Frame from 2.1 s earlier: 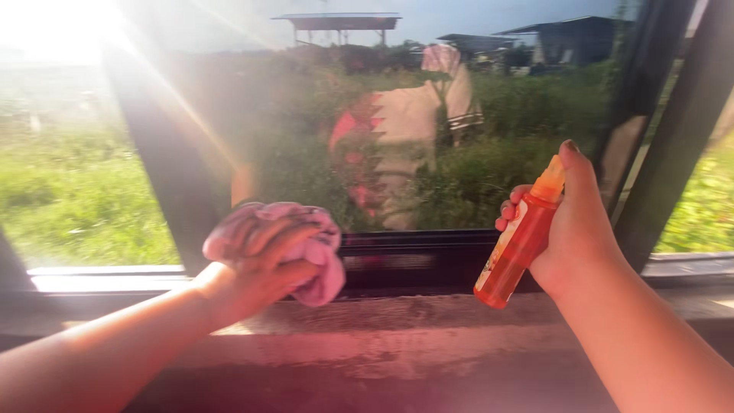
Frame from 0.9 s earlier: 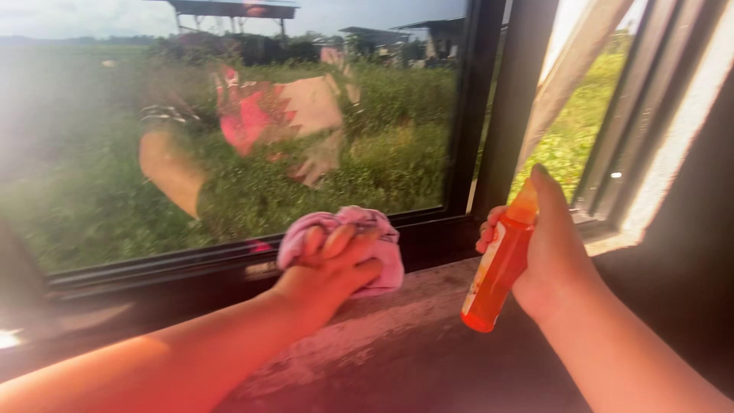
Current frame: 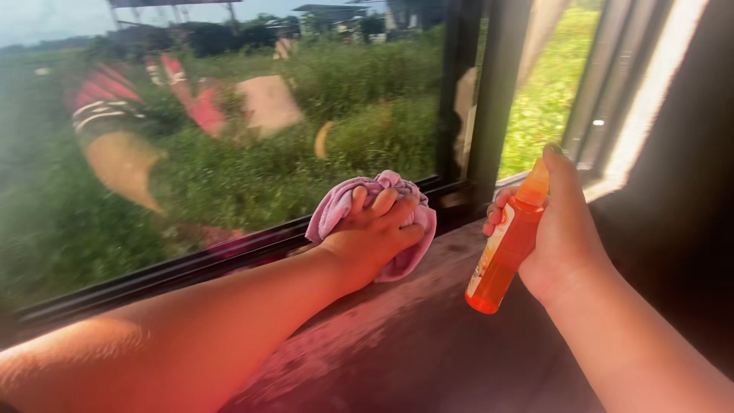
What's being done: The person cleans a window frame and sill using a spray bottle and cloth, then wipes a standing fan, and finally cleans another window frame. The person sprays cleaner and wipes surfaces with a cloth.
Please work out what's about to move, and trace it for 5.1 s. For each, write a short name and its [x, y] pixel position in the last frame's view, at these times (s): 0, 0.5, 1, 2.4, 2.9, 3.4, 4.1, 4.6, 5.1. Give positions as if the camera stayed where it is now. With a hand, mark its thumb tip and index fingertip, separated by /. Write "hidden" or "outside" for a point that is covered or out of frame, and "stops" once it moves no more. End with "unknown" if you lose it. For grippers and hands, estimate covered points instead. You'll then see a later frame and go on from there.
pink cleaning cloth: [376, 220] [425, 203] [471, 183] [444, 198] [434, 208] [449, 209] [427, 141] [349, 199] [323, 221]
orange spray bottle: [508, 241] [595, 219] [621, 200] [504, 101] [486, 112] [539, 114] [480, 204] [401, 205] [371, 220]
black-framed sliding window pane: [241, 126] [241, 126] [241, 126] [357, 63] [300, 77] [336, 83] [384, 104] stops
black-framed sliding window pane: [218, 126] [218, 126] [218, 126] [218, 126] [218, 126] [218, 126] [218, 126] [110, 120] [121, 112]
left hand: [382, 258]/[420, 232] [463, 222]/[476, 209] [494, 222]/[514, 204] [435, 219]/[461, 198] [431, 228]/[457, 209] [441, 227]/[474, 205] [435, 175]/[453, 130] outside unknown
right hand: [552, 151]/[524, 179] [636, 135]/[605, 165] [658, 122]/[629, 150] [469, 114]/[517, 64] [460, 130]/[494, 83] [524, 124]/[550, 71] [452, 147]/[441, 163] [363, 170]/[347, 165] [328, 182]/[308, 175]

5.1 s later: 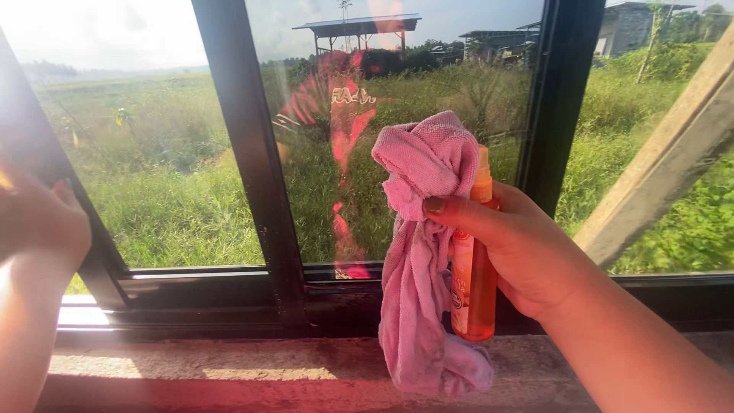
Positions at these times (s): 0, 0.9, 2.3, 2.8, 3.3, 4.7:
pink cleaning cloth: [424, 241] [240, 223] [250, 235] [327, 237] [497, 277] [249, 287]
orange spray bottle: [475, 252] [302, 206] [310, 248] [462, 328] [596, 387] [485, 397]
black-framed sliding window pane: [295, 119] [316, 110] [342, 132] stops
right hand: [436, 204]/[421, 193] [233, 151]/[252, 160] [216, 226]/[212, 209] [451, 225]/[427, 236] [632, 263]/[570, 289] [492, 280]/[471, 336]

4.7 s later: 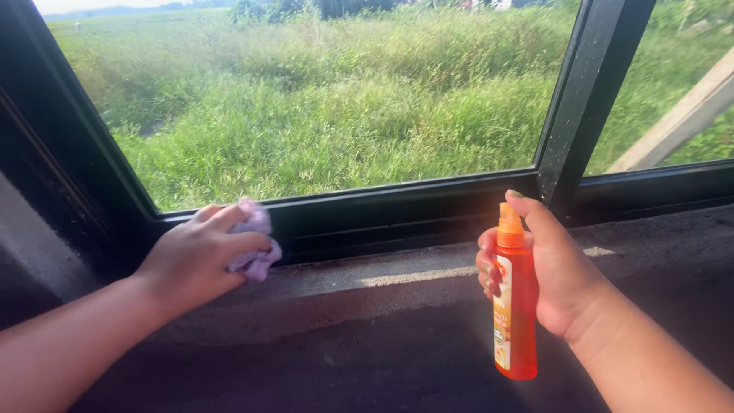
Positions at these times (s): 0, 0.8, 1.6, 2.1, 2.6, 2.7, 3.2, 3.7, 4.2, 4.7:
pink cleaning cloth: [252, 241] [246, 243] [217, 231] [162, 260] [197, 269] [205, 259] [258, 198] [428, 179] [471, 155] [351, 192]
orange spray bottle: [514, 296] [465, 289] [441, 284] [345, 254] [374, 211] [392, 212] [507, 255] [607, 294] [622, 291] [592, 277]
left hand: [256, 277]/[278, 245] [234, 267]/[258, 250] [208, 232]/[238, 218] [63, 186]/[110, 179] [112, 218]/[165, 208] [122, 199]/[166, 196] [268, 233]/[308, 207] [436, 214]/[470, 216] [476, 188]/[506, 183] [360, 221]/[404, 214]
right hand: [512, 195]/[494, 248] [467, 187]/[445, 237] [440, 178]/[421, 233] [300, 164]/[314, 224] [354, 181]/[383, 220] [370, 179]/[395, 219] [485, 175]/[485, 221] [608, 207]/[580, 255] [623, 204]/[595, 254] [613, 193]/[583, 236]

